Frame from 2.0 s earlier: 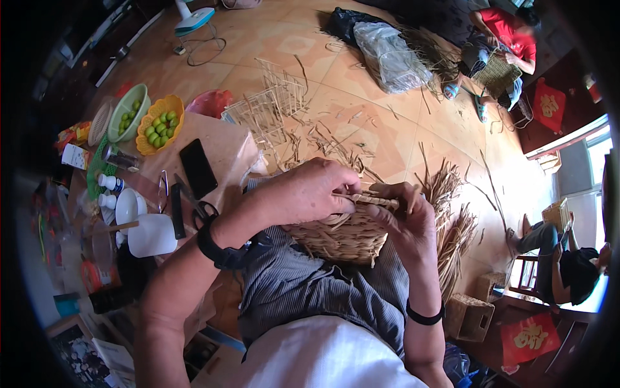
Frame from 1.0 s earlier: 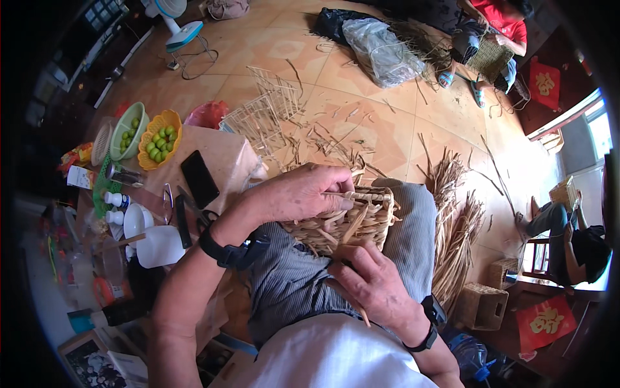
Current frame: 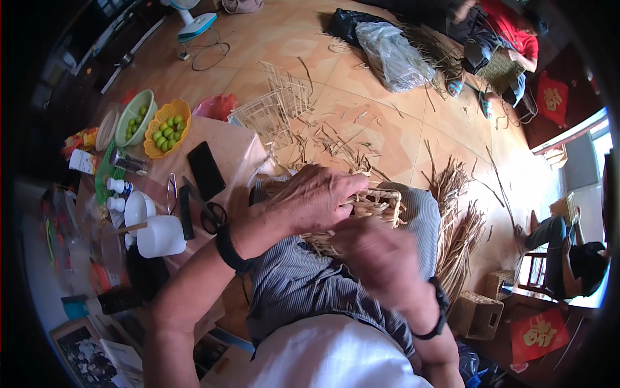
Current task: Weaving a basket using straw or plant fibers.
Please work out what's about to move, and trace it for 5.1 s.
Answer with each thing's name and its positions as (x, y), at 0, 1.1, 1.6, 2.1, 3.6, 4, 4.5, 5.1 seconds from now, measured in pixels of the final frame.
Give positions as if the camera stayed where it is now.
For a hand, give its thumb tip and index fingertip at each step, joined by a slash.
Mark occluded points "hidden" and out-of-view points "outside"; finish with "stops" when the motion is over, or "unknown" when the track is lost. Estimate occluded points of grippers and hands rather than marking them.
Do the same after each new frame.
woven straw basket: (341, 221) (350, 229) (345, 232) (338, 231) (344, 229) (331, 217) (336, 215) (354, 219)
short thin straw strand: hidden (408, 159) (396, 193) (361, 211) (406, 221) (410, 222) (412, 220) (415, 222)
left hand: (351, 203)/(353, 188) (355, 207)/(371, 187) (351, 214)/(359, 211) (351, 208)/(365, 195) (344, 206)/(359, 195) (326, 206)/(351, 195) (330, 209)/(356, 196) (343, 214)/(357, 201)
right hand: (352, 247)/(343, 237) (401, 174)/(400, 163) (398, 212)/(408, 199) (366, 236)/(368, 224) (379, 244)/(377, 224) (337, 244)/(332, 204) (333, 239)/(322, 201) (320, 246)/(316, 220)

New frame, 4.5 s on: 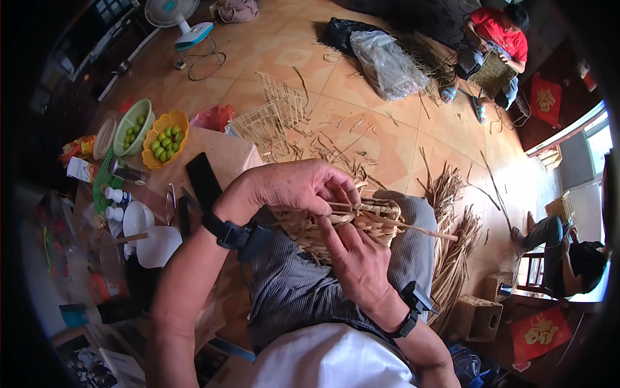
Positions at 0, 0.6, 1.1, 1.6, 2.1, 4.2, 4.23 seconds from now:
woven straw basket: (334, 225) (352, 228) (345, 240) (350, 237) (343, 240) (329, 231) (330, 231)
short thin straw strand: (409, 227) (412, 229) (387, 206) (400, 232) (402, 245) (416, 250) (417, 250)
long wide straw strand: hidden hidden hidden hidden (258, 163) (285, 250) (281, 261)
left hand: (328, 218)/(354, 206) (341, 223)/(354, 210) (347, 217)/(351, 202) (347, 218)/(344, 203) (323, 215)/(331, 200) (345, 313)/(325, 307) (344, 331)/(323, 322)
right hand: (332, 248)/(321, 212) (319, 255)/(314, 230) (387, 219)/(397, 198) (397, 236)/(406, 229) (378, 248)/(381, 232) (358, 244)/(361, 227) (358, 242)/(361, 226)

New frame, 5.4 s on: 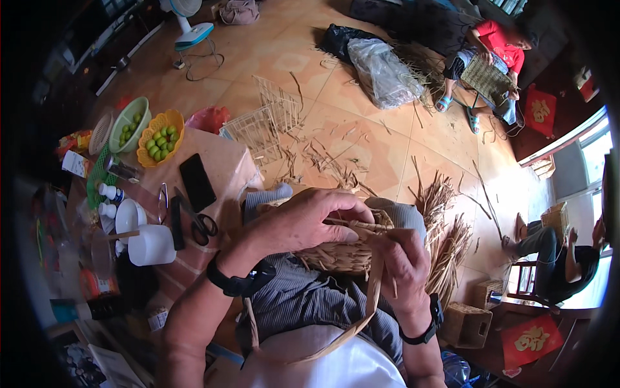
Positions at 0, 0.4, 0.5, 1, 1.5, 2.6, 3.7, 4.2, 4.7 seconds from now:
woven straw basket: (341, 252) (334, 256) (332, 259) (329, 250) (327, 243) (324, 247) (350, 247) (346, 246) (351, 246)
short thin straw strand: (392, 276) (387, 271) (384, 272) hidden hidden hidden (383, 259) (386, 257) (390, 257)
long wide straw strand: (354, 330) (346, 328) (348, 329) (348, 322) (340, 309) (327, 272) (366, 210) (376, 187) (400, 173)
left hand: (358, 239)/(366, 220) (365, 229)/(363, 217) (365, 228)/(364, 217) (365, 214)/(370, 211) (360, 206)/(366, 206) (362, 203)/(359, 199) (344, 223)/(341, 216) stops
right hand: (372, 259)/(372, 239) (364, 257)/(366, 236) (363, 258)/(366, 237) (369, 251)/(371, 226) (361, 242)/(361, 223) (360, 239)/(351, 219) (380, 216)/(362, 202) (375, 182)/(362, 182) (400, 159)/(400, 151)

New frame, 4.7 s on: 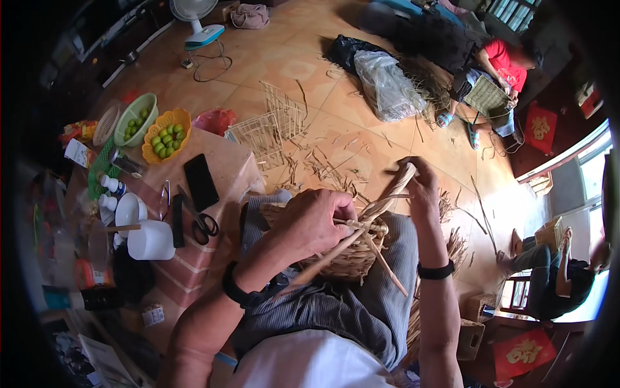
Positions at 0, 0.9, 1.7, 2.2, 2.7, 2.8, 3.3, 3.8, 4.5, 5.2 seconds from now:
woven straw basket: (349, 252) (348, 246) (332, 251) (330, 255) (340, 247) (340, 244) (354, 244) (348, 246) (340, 249) (331, 252)
short thin straw strand: (387, 265) (392, 264) (357, 282) (334, 280) (340, 303) (339, 305) (328, 250) (335, 262) (344, 276) hidden
long wide straw strand: (399, 184) (421, 209) (376, 219) (374, 213) (363, 219) (358, 218) (352, 246) (349, 292) (413, 252) (405, 262)
left hand: (346, 228)/(344, 221) (358, 231)/(370, 214) (347, 238)/(364, 230) (343, 240)/(354, 230) (342, 244)/(342, 228) (341, 245)/(339, 229) (325, 241)/(323, 226) (326, 238)/(324, 223) (337, 234)/(335, 219) (346, 232)/(353, 220)
right hand: (400, 171)/(400, 163) (421, 225)/(427, 212) (391, 244)/(402, 225) (369, 251)/(371, 237) (349, 271)/(356, 261) (345, 276)/(350, 265) (336, 290)/(344, 277) (347, 338)/(346, 317) (459, 260)/(468, 256) (354, 265)/(358, 251)

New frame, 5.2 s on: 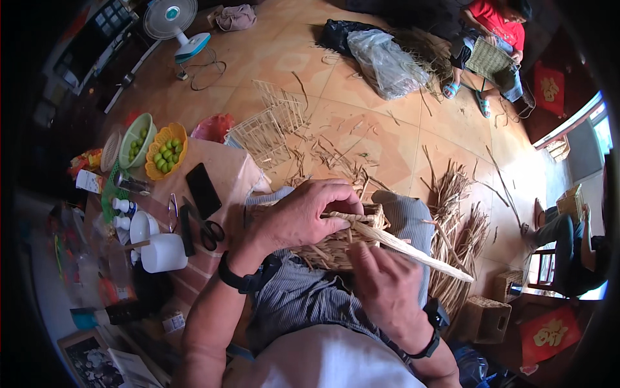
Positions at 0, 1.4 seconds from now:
woven straw basket: (331, 247) (356, 228)
long wide straw strand: (412, 252) (397, 251)
left hand: (346, 225)/(351, 211) (338, 241)/(323, 198)
right hand: (358, 259)/(359, 244) (447, 257)/(446, 257)

